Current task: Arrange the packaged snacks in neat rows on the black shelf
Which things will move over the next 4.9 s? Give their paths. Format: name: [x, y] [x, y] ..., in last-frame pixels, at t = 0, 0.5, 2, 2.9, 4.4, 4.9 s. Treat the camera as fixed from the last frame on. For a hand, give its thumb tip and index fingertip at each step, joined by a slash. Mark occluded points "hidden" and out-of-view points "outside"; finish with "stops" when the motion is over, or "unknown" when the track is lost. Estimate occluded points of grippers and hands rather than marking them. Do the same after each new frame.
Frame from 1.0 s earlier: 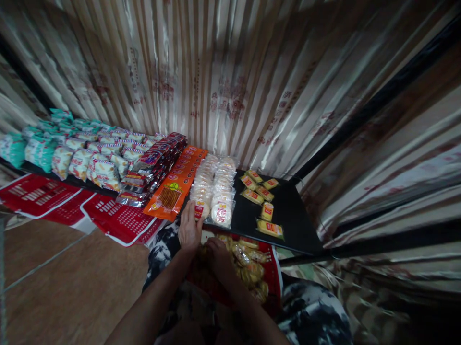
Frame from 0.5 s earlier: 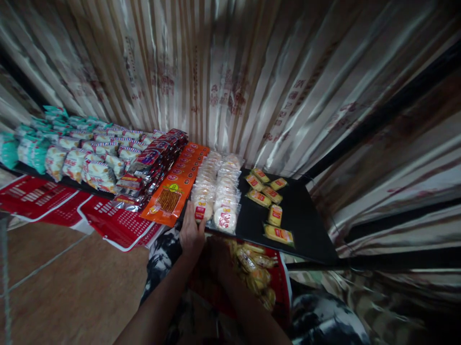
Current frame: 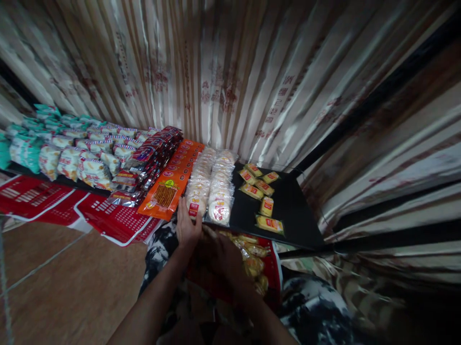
round white rice cracker packet with red label: hidden [249, 260] [226, 226] [229, 250] [220, 209] [220, 209]
left hand: [198, 213]/[184, 198] [196, 220]/[186, 204] [196, 213]/[197, 209] [223, 250]/[226, 237] unknown

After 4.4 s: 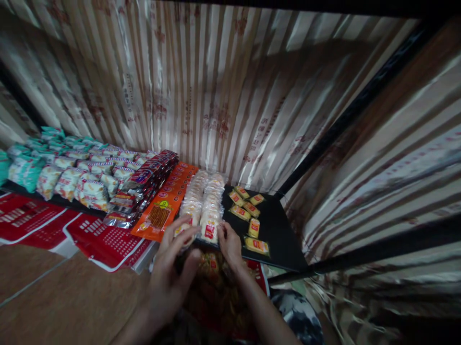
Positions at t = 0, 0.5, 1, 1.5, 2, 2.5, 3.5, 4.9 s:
round white rice cracker packet with red label: [184, 231] [184, 231] [191, 218] stops
right hand: [220, 227]/[218, 226] [220, 228]/[224, 220] [216, 225]/[222, 218] [231, 195]/[230, 191] [216, 183]/[214, 180] [224, 199]/[224, 194] [225, 176]/[226, 174] [212, 169]/[210, 171]

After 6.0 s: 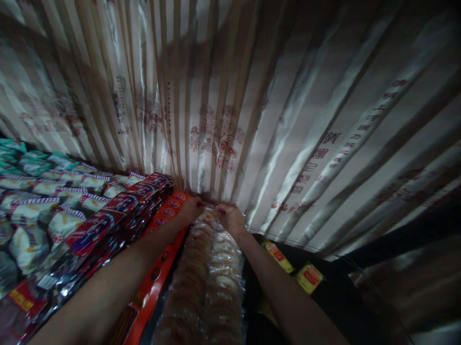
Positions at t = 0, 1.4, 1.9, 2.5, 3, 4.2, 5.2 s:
left hand: [202, 208]/[203, 206] [199, 213]/[200, 212] [198, 213]/[199, 212] [196, 220]/[196, 220] [196, 221]/[196, 219] [190, 227]/[189, 226] [188, 237]/[188, 236]
right hand: [219, 213]/[215, 214] [211, 215]/[211, 216] [205, 225]/[208, 229] [209, 223]/[209, 222] [203, 235]/[205, 238] [200, 244]/[203, 246] [194, 259]/[196, 258]

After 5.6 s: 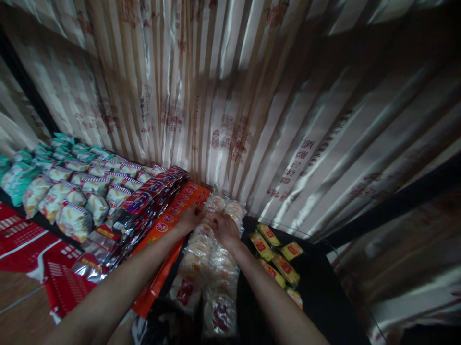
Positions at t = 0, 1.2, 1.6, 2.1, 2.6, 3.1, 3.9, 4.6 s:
left hand: [203, 213]/[201, 214] [198, 226]/[198, 227] [199, 226]/[198, 225] [198, 228]/[193, 229] [196, 230]/[194, 231] [192, 238]/[190, 240] [187, 245]/[186, 239] [183, 246]/[185, 245]
right hand: [214, 223]/[211, 224] [212, 228]/[211, 229] [208, 241]/[209, 244] [209, 238]/[209, 238] [205, 251]/[206, 253] [207, 245]/[206, 249] [205, 255]/[204, 257] [197, 277]/[197, 275]

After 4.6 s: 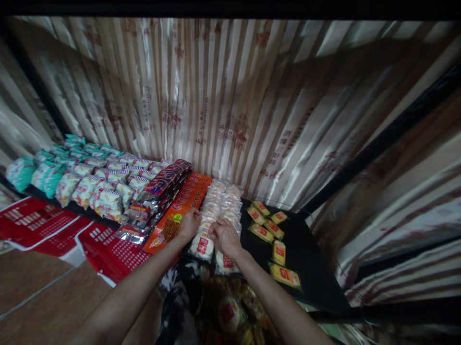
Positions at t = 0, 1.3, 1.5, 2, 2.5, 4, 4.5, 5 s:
left hand: [198, 217]/[199, 216] [229, 196]/[230, 195] [230, 186]/[234, 188] [233, 185]/[235, 187] [233, 185]/[235, 186] [233, 189]/[232, 190] [233, 190]/[231, 190] [235, 193]/[233, 194]
right hand: [211, 235]/[211, 235] [250, 199]/[246, 195] [249, 188]/[246, 187] unknown

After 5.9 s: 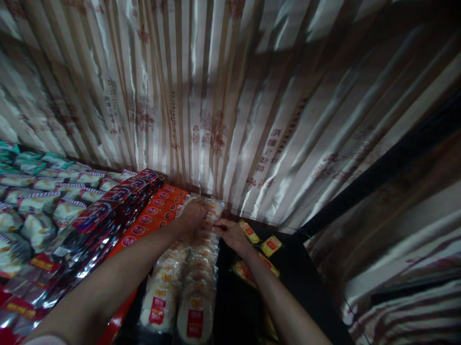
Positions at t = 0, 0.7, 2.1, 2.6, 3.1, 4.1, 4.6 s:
left hand: [205, 219]/[204, 213] [205, 233]/[204, 222] [203, 226]/[202, 221] [200, 228]/[202, 224] [200, 227]/[204, 221] [198, 233]/[199, 233] [198, 246]/[196, 244]
right hand: [213, 227]/[213, 230] [213, 223]/[213, 227] [215, 231]/[213, 234] [214, 238]/[216, 242] [214, 241]/[210, 244] [210, 252]/[209, 257] [213, 249]/[210, 252]

